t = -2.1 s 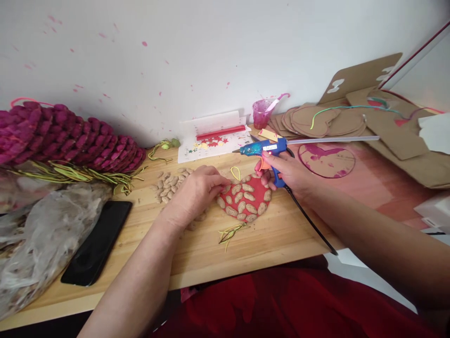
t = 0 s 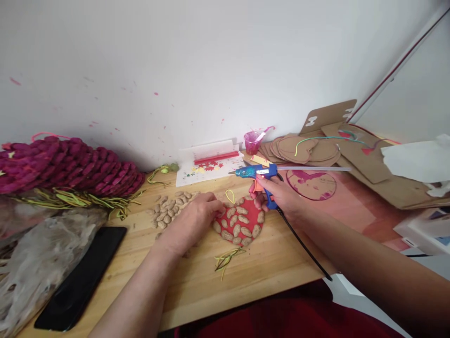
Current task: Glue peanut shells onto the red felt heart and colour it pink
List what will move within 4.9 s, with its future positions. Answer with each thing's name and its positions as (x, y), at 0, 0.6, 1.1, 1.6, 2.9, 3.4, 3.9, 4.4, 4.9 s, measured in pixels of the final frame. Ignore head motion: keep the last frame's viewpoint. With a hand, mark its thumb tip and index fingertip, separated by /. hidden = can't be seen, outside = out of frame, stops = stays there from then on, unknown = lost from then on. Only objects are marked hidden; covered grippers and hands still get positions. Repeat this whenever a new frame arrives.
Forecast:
right hand: (253, 173)/(251, 188) (255, 170)/(251, 188) (256, 168)/(253, 187) (259, 164)/(255, 185) (255, 169)/(256, 184) stops

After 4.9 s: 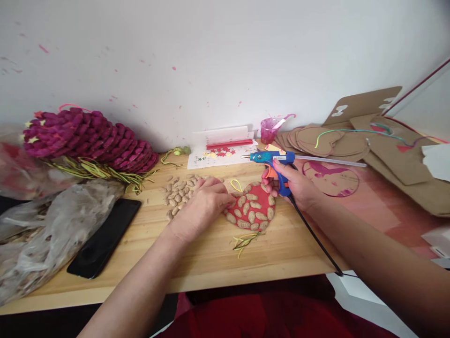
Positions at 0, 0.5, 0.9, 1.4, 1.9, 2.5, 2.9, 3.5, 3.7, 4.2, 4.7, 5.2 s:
blue hot glue gun: (278, 162) (276, 162) (281, 160) (287, 159) (287, 160) (278, 162) (274, 164) stops
red felt heart with peanut shells and yellow tassel: (250, 207) (250, 207) (250, 207) (248, 209) (249, 219) stops
left hand: (234, 202)/(237, 205) (233, 202)/(234, 208) (230, 202)/(237, 203) (226, 210)/(234, 186) (224, 203)/(226, 184) (199, 195)/(204, 191) (204, 212)/(210, 203) (204, 206)/(212, 201) (202, 202)/(211, 198) (198, 196)/(206, 194) (201, 202)/(210, 200) (196, 195)/(203, 190)
right hand: (272, 159)/(267, 176) (269, 160)/(268, 175) (274, 157)/(268, 173) (281, 155)/(274, 174) (278, 156)/(274, 170) (273, 160)/(269, 171) (270, 163)/(266, 175) stops

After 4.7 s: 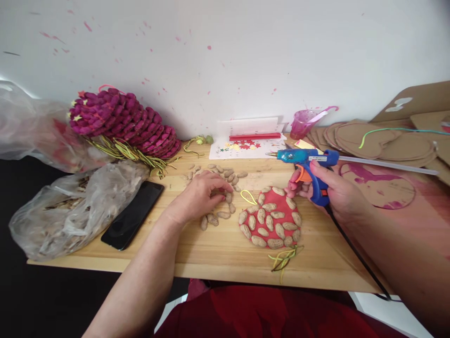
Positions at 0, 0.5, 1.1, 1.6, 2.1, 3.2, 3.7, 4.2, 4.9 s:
left hand: (222, 194)/(232, 193) (217, 186)/(225, 183) (216, 178)/(215, 184) (207, 173)/(206, 180) (208, 196)/(211, 188) (221, 208)/(224, 211) (196, 199)/(202, 195) (203, 199)/(206, 201) (202, 194)/(205, 197)

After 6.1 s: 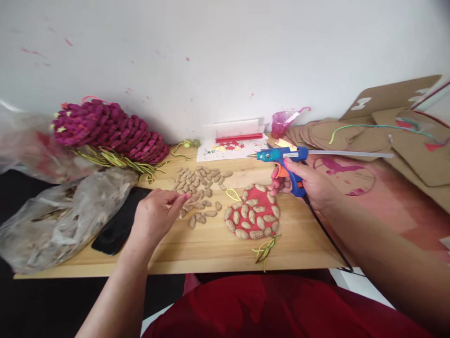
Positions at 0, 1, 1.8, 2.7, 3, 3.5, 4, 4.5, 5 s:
small tan peanut shell: hidden hidden hidden hidden hidden (176, 206) (176, 203) (261, 196) hidden
left hand: (186, 196)/(183, 204) (210, 221)/(208, 212) (223, 223)/(227, 192) (179, 200)/(181, 197) (179, 203)/(181, 202) (182, 200)/(186, 200) (190, 198)/(192, 198) (261, 197)/(260, 199) (257, 189)/(256, 194)

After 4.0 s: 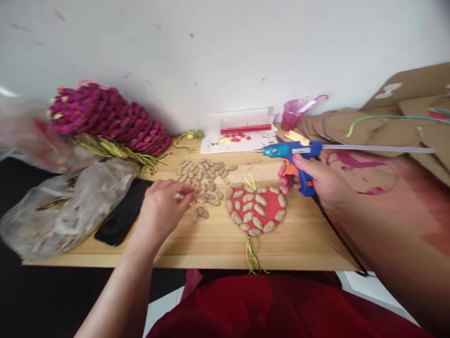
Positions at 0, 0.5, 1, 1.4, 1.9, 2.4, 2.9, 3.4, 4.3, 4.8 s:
small tan peanut shell: (179, 196) (268, 192) hidden hidden hidden (215, 169) hidden hidden hidden hidden
left hand: (193, 192)/(195, 192) (268, 194)/(268, 195) (265, 185)/(263, 189) (270, 194)/(273, 196) (271, 194)/(273, 197) (229, 170)/(231, 172) (193, 193)/(194, 194) (182, 190)/(186, 188) (179, 192)/(182, 192) (180, 181)/(183, 183)

